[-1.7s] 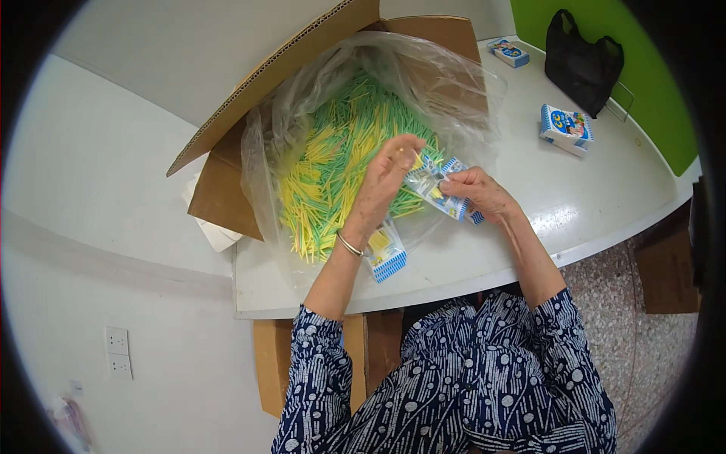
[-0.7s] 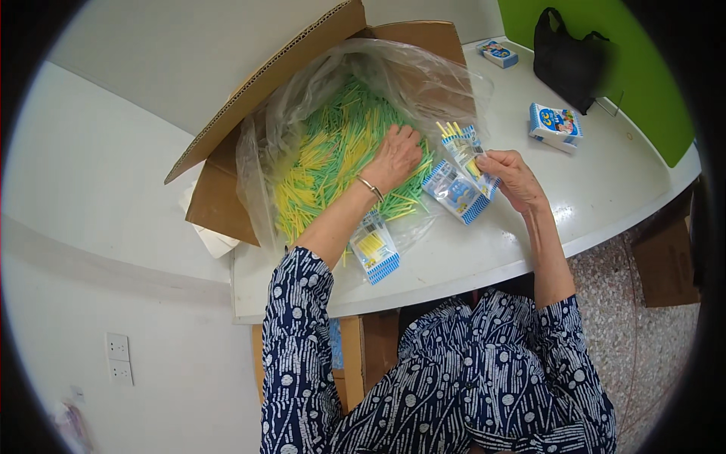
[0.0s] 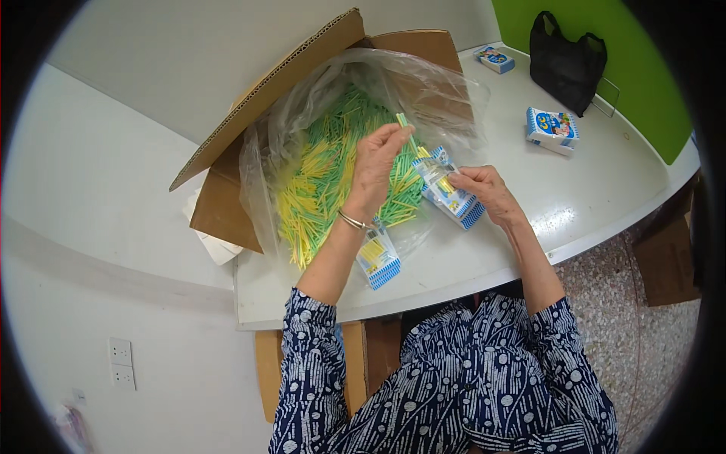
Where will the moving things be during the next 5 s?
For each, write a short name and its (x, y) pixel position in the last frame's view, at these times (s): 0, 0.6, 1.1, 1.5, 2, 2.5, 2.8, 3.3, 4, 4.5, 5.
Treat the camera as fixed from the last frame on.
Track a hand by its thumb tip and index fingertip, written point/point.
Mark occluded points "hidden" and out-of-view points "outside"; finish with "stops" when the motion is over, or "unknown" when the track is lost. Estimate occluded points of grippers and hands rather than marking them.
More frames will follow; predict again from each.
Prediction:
blue-striped clear plastic packet: (442, 182) (440, 193) (434, 192) (443, 214) (429, 205) (420, 222) (396, 229) (367, 240) stops
blue-striped clear plastic packet: hidden hidden hidden hidden hidden (450, 193) (450, 193) (449, 195) (436, 199) (434, 214) (434, 215)
left hand: (410, 133)/(415, 132) (428, 158)/(434, 146) (434, 170)/(431, 148) (430, 185)/(424, 165) (422, 195)/(414, 174) (426, 206)/(422, 189) (399, 214)/(398, 199) (391, 206)/(380, 186) (423, 185)/(422, 177) (421, 198)/(416, 201) (417, 204)/(414, 206)
right hand: (452, 178)/(445, 183) (446, 187)/(438, 191) (439, 190)/(431, 188) (437, 197)/(429, 194) (431, 219)/(428, 216) (425, 236)/(426, 237) (427, 225)/(428, 221) (460, 198)/(463, 190) (442, 200)/(445, 189) (438, 206)/(437, 208) (438, 209)/(437, 216)

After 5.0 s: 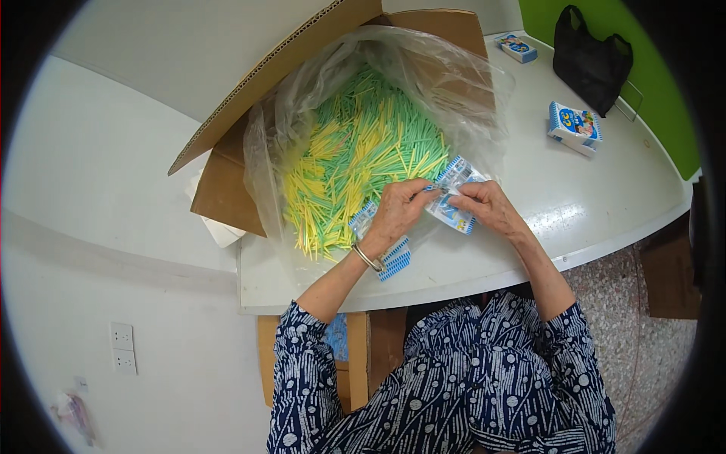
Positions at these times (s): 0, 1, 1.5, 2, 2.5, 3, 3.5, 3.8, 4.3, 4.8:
blue-striped clear plastic packet: (451, 209) (450, 192) (451, 190) (453, 183) (441, 160) (402, 120) (387, 114) (392, 121) (412, 140) (422, 139)
bunch of yellow and green sticks: hidden hidden hidden hidden (324, 132) (374, 139) (368, 136) (357, 128) (375, 117) (391, 127)
left hand: (432, 193)/(430, 196) (333, 145)/(331, 139) (331, 153)/(329, 147) (338, 152)/(332, 144) (327, 145)/(323, 143) (389, 135)/(387, 127) (379, 135)/(382, 131) (366, 125)/(374, 126) (370, 102)/(390, 110) (394, 118)/(415, 121)
right hand: (454, 201)/(453, 207) (459, 197)/(461, 208) (460, 199)/(463, 211) (463, 199)/(465, 211) (455, 179)/(450, 188) (409, 133)/(403, 132) (410, 127)/(401, 126) (419, 136)/(416, 140) (436, 162)/(432, 170) (443, 167)/(435, 172)

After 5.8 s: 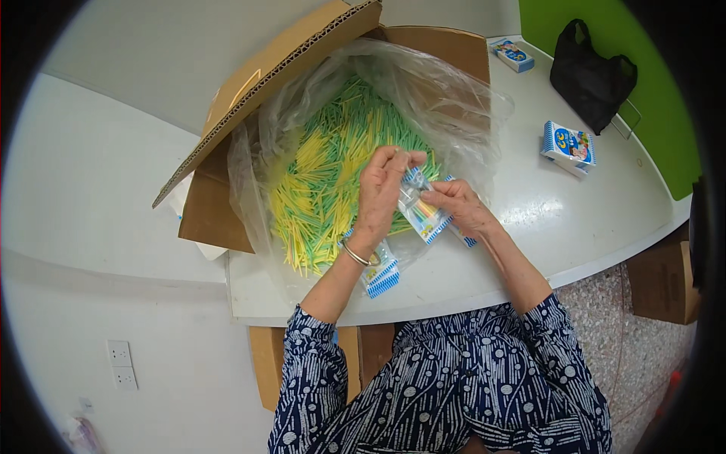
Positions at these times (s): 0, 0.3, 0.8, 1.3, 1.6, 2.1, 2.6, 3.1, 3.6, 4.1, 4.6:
blue-striped clear plastic packet: (422, 207) (429, 193) (422, 204) (373, 245) (373, 253) stops
blue-striped clear plastic packet: hidden hidden hidden (455, 209) (457, 206) (449, 212) (440, 221) (437, 220) (438, 218) (442, 199) (419, 153)
bunch of yellow sticks: hidden hidden hidden hidden hidden hidden hidden hidden hidden (317, 128) (388, 163)
left hand: (403, 153)/(410, 156) (400, 161)/(390, 149) (424, 192)/(418, 173) (372, 236)/(362, 217) (390, 217)/(380, 193) (442, 199)/(437, 189) (426, 209)/(423, 205) (319, 143)/(320, 141) (316, 147)/(311, 142) (321, 137)/(319, 136) (393, 151)/(393, 146)
right hand: (426, 195)/(415, 194) (430, 186)/(421, 185) (424, 213)/(422, 214) (468, 215)/(476, 201) (471, 208)/(475, 201) (462, 208)/(466, 191) (444, 215)/(447, 218) (443, 217)/(444, 222) (444, 214)/(444, 217) (446, 202)/(442, 208) (419, 156)/(407, 152)

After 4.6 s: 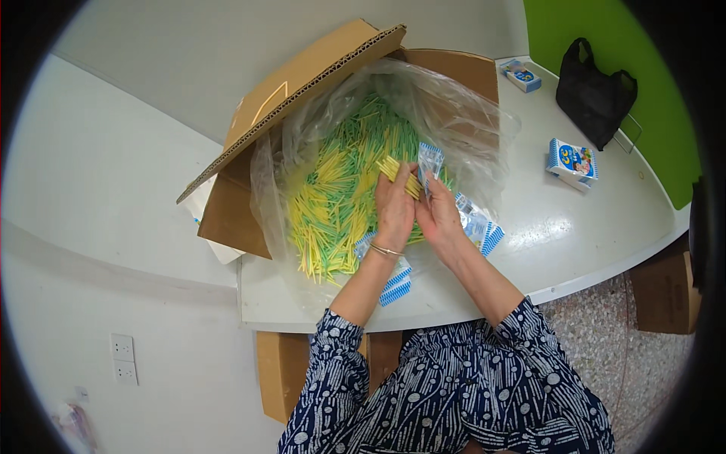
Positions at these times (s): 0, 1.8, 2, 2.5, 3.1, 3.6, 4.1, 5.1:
blue-striped clear plastic packet: (429, 169) (434, 199) (432, 209) (442, 216) (438, 218) (436, 210) (433, 209) (428, 215)
bunch of yellow sticks: (399, 177) (373, 161) (377, 157) (407, 175) hidden hidden hidden hidden
left hand: (404, 166)/(404, 161) (377, 154)/(382, 162) (377, 142)/(391, 147) (409, 166)/(422, 171) (427, 191)/(428, 179) (429, 200)/(419, 177) (424, 204)/(425, 190) (426, 216)/(424, 191)
right hand: (429, 171)/(418, 167) (441, 202)/(435, 208) (438, 208)/(433, 214) (446, 214)/(438, 219) (444, 216)/(433, 213) (439, 226)/(432, 222) stops

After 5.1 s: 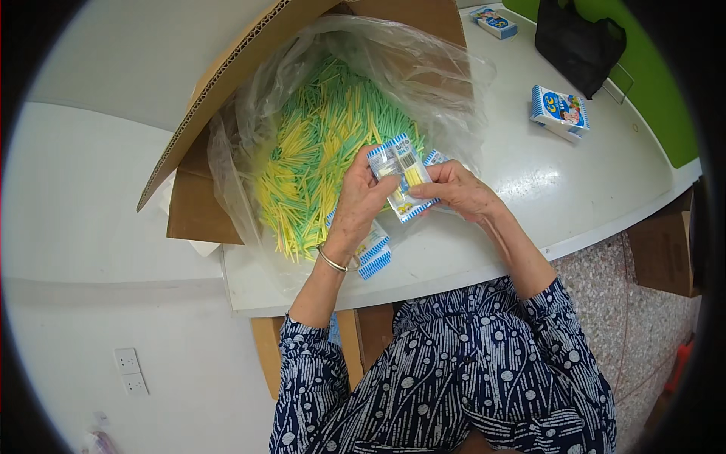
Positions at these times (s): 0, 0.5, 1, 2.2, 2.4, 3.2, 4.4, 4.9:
blue-striped clear plastic packet: (402, 178) (400, 182) (399, 182) (397, 183) (399, 184) (396, 187) (438, 144) (439, 146)
left hand: (398, 180)/(394, 152) (402, 179)/(394, 155) (400, 177)/(390, 151) (403, 177)/(386, 148) (405, 179)/(387, 148) (398, 178)/(385, 155) (374, 140)/(368, 144) (386, 155)/(369, 163)
right hand: (413, 192)/(404, 190) (409, 196)/(404, 196) (412, 190)/(403, 192) (412, 188)/(407, 192) (412, 189)/(408, 195) (412, 189)/(405, 195) (454, 152)/(448, 162) (455, 155)/(449, 163)

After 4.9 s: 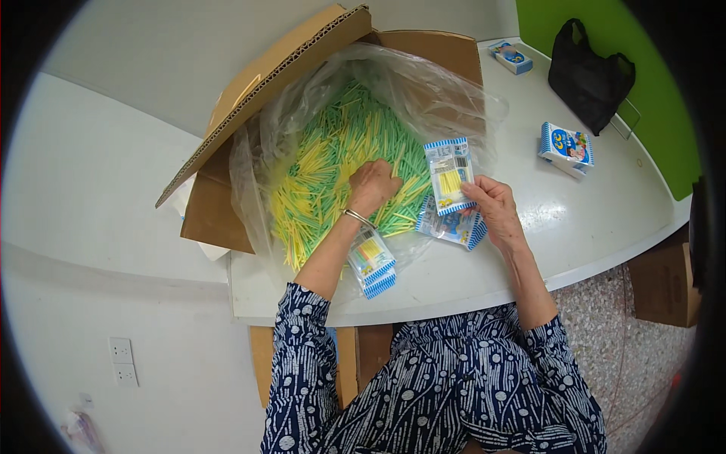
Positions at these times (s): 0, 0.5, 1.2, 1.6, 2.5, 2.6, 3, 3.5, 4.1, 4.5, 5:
blue-striped clear plastic packet: (450, 176) (443, 186) (431, 208) (431, 207) (426, 207) (429, 211) (427, 209) (410, 228) (368, 246) (374, 251) (356, 251)
small bunch of yellow sticks: hidden (373, 159) (410, 154) (411, 160) hidden hidden hidden hidden hidden hidden hidden
left hand: (399, 181)/(382, 188) (383, 158)/(375, 168) (419, 158)/(407, 136) (415, 157)/(416, 147) (423, 188)/(418, 165) (428, 191)/(419, 163) (427, 201)/(420, 178) (408, 217)/(394, 189) (373, 228)/(364, 209) (370, 230)/(357, 211) (428, 220)/(426, 210)
right hand: (464, 186)/(459, 193) (459, 193)/(452, 201) (446, 211)/(441, 221) (447, 210)/(437, 215) (439, 215)/(428, 215) (438, 219)/(428, 218) (433, 221)/(424, 218) (421, 235)/(414, 231) (460, 219)/(468, 203) (462, 211)/(466, 206) (449, 226)/(453, 211)

